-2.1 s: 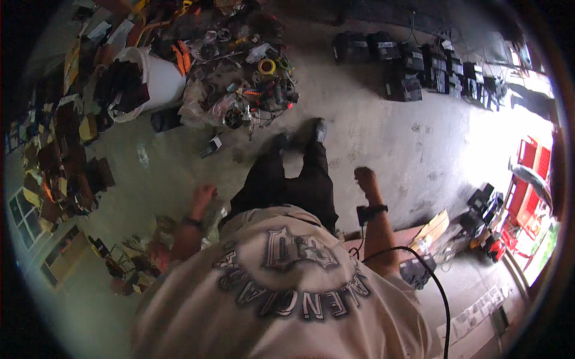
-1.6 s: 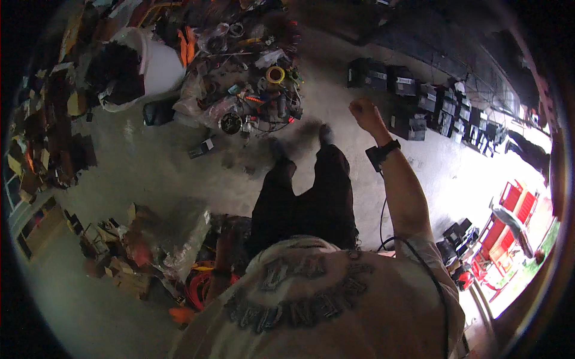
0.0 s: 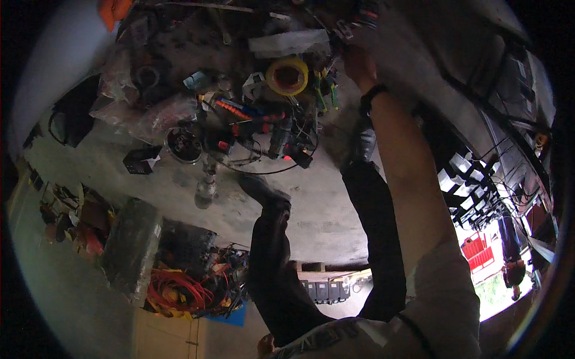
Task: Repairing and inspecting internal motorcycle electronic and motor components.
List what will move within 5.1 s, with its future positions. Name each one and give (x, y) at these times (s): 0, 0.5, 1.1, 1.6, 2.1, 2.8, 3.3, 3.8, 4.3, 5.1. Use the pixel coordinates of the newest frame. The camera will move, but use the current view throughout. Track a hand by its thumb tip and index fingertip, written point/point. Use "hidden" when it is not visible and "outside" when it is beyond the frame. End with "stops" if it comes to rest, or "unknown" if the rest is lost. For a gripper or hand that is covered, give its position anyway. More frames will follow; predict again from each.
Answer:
dark-handled screwdriver with shiny shaft: (341, 43) (350, 68) (264, 287) (262, 340) (266, 342) (287, 300) (364, 87) (357, 42) hidden hidden
long screwdriver with grey and red handle: (266, 118) (266, 118) (266, 118) (266, 118) (266, 118) (266, 118) (266, 118) (266, 118) (266, 122) (241, 233)
small metal screw: hidden hidden hidden hidden outside (264, 352) (268, 328) (270, 311) (279, 310) (226, 332)
left hand: (273, 330)/(276, 330) (255, 331)/(258, 329) (232, 349)/(219, 334) outside outside outside/(259, 353) (260, 330)/(257, 321) (271, 315)/(270, 308) (279, 314)/(279, 308) (242, 320)/(243, 312)
right hand: (341, 55)/(343, 43) (352, 94)/(357, 80) (294, 284)/(279, 268) (283, 334)/(273, 323) (286, 329)/(278, 323) (306, 297)/(292, 286) (359, 98)/(361, 97) (361, 66)/(358, 57) (278, 121)/(274, 108) (266, 233)/(254, 221)

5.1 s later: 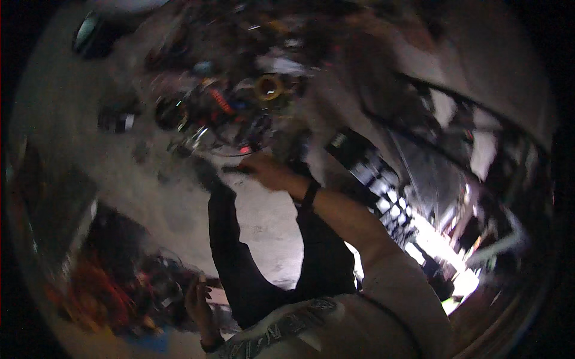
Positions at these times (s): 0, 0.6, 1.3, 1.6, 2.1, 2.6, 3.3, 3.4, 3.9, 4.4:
long screwdriver with grey and red handle: (232, 169) (243, 356) outside outside outside hidden hidden hidden hidden hidden
small metal screw: (190, 287) (135, 290) hidden hidden hidden hidden hidden hidden hidden hidden
left hand: (200, 285)/(199, 279) (154, 305)/(130, 286) outside (172, 345)/(161, 352) (101, 335)/(84, 327) (87, 356)/(84, 345) unknown
right hand: (248, 177)/(240, 167) (241, 320)/(234, 303) (305, 334)/(308, 328) (273, 341)/(275, 335) outside outside/(129, 345) unknown

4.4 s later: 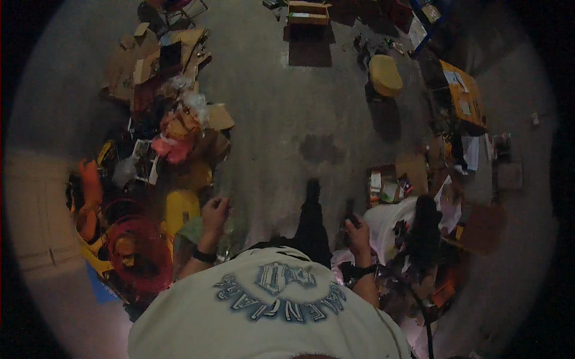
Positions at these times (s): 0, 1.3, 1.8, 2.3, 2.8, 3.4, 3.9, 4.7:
long screwdriver with grey and red handle: (350, 210) (299, 34) outside outside outside outside outside outside
small metal screw: hidden hidden hidden hidden outside outside outside (264, 1)
left hand: (225, 198)/(227, 199) (206, 41)/(207, 48) (197, 16)/(197, 21) outside outside outside outside (264, 1)/(262, 2)
right hand: (348, 220)/(349, 213) (304, 36)/(306, 39) outside outside outside outside outside outside

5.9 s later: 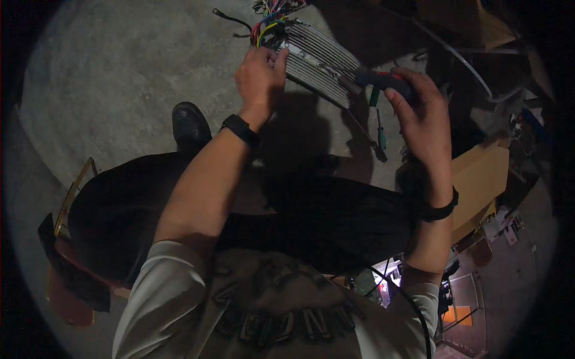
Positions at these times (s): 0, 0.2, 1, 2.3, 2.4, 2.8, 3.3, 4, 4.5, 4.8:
long screwdriver with grey and red handle: (365, 77) (364, 78) (360, 75) (359, 76) (357, 74) (352, 76) (358, 78) (350, 88) (339, 85) (350, 82)
right hand: (392, 91)/(396, 73) (391, 92)/(396, 73) (389, 92)/(393, 70) (385, 87)/(396, 74) (379, 86)/(389, 70) (370, 75)/(381, 80) (372, 80)/(378, 85) (354, 102)/(372, 106) (351, 106)/(362, 87) (362, 79)/(370, 95)

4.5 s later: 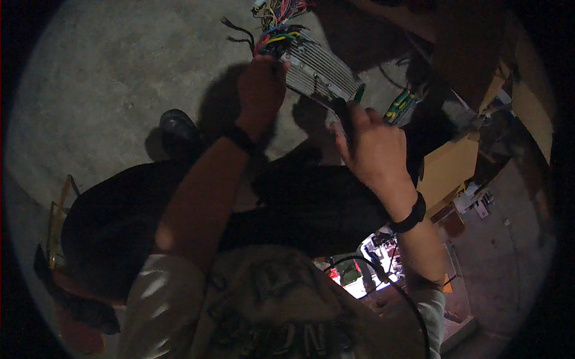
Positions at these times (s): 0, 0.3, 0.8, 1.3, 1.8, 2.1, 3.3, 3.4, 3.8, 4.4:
long screwdriver with grey and red handle: (339, 105) (348, 101) (349, 99) (346, 104) (348, 108) (348, 101) (351, 101) stops
left hand: (288, 64)/(275, 69) (288, 64)/(275, 69) (288, 63)/(274, 68) (286, 61)/(273, 65) (289, 67)/(277, 66) (310, 79)/(302, 67) (305, 80)/(305, 56) (304, 79)/(305, 49) stops
right hand: (350, 126)/(359, 108) (361, 103)/(364, 112) (353, 111)/(368, 101) (358, 124)/(363, 105) (353, 121)/(356, 101) (351, 117)/(359, 94) (365, 118)/(367, 102) (365, 114)/(370, 99) (364, 113)/(380, 107) (371, 123)/(381, 109)

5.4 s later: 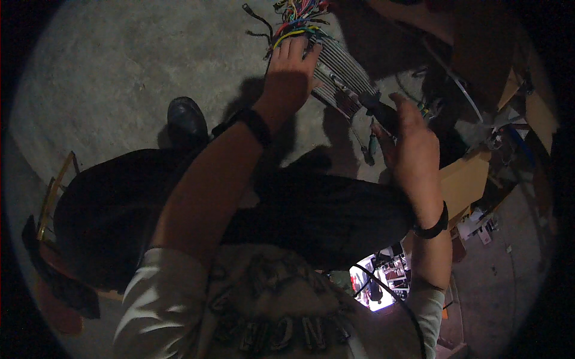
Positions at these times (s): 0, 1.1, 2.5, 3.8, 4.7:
long screwdriver with grey and red handle: (370, 103) (365, 107) (369, 105) (384, 114) (381, 114)
left hand: (319, 81)/(319, 46) (319, 83)/(305, 40) stops
right hand: (390, 125)/(393, 105) (383, 130)/(382, 110) (370, 119)/(383, 110) (395, 133)/(399, 118) (391, 132)/(396, 118)

